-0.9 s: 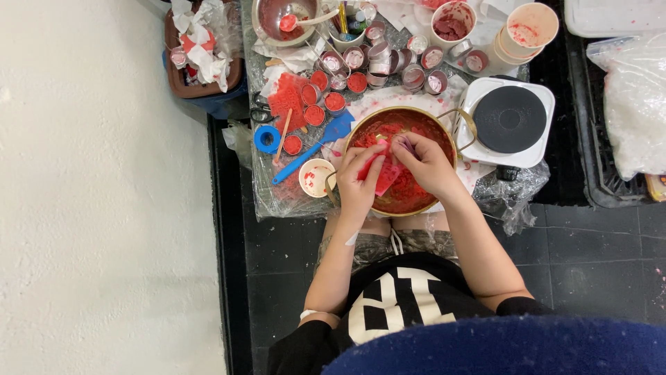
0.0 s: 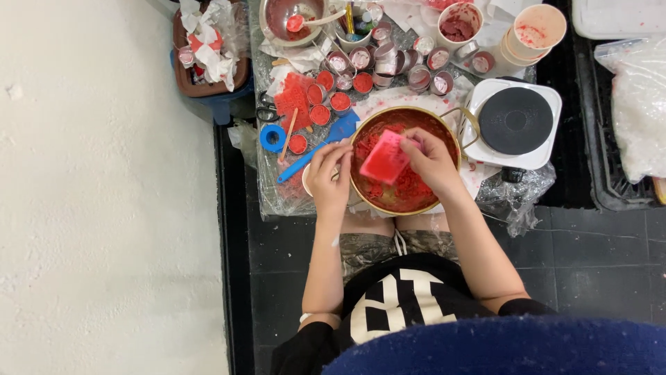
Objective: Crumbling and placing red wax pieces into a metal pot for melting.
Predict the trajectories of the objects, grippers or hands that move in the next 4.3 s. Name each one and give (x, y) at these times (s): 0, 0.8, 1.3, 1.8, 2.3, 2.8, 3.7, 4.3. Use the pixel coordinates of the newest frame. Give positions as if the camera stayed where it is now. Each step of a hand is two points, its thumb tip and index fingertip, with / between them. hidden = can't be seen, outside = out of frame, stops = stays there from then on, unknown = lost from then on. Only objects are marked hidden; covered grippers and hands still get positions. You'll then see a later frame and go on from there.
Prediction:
pink silicone mold: (386, 157) (428, 125) (425, 126) (404, 143) (404, 159) (406, 161) (404, 163) (397, 161)
left hand: (346, 155)/(344, 148) (369, 165)/(374, 157) (376, 162)/(373, 159) (322, 189)/(321, 182) (390, 152)/(385, 141) (396, 155)/(390, 146) (393, 156)/(386, 150) (378, 152)/(375, 149)
right hand: (402, 145)/(398, 149) (460, 120)/(455, 121) (454, 119)/(449, 120) (431, 130)/(424, 131) (405, 150)/(402, 146) (406, 150)/(401, 143) (403, 154)/(395, 143) (390, 156)/(388, 148)

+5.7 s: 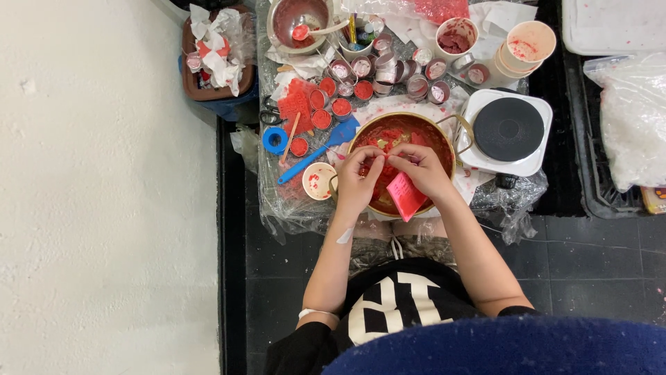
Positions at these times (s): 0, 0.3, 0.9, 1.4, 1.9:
pink silicone mold: (407, 194) (409, 191) (407, 192) (406, 193) (394, 197)

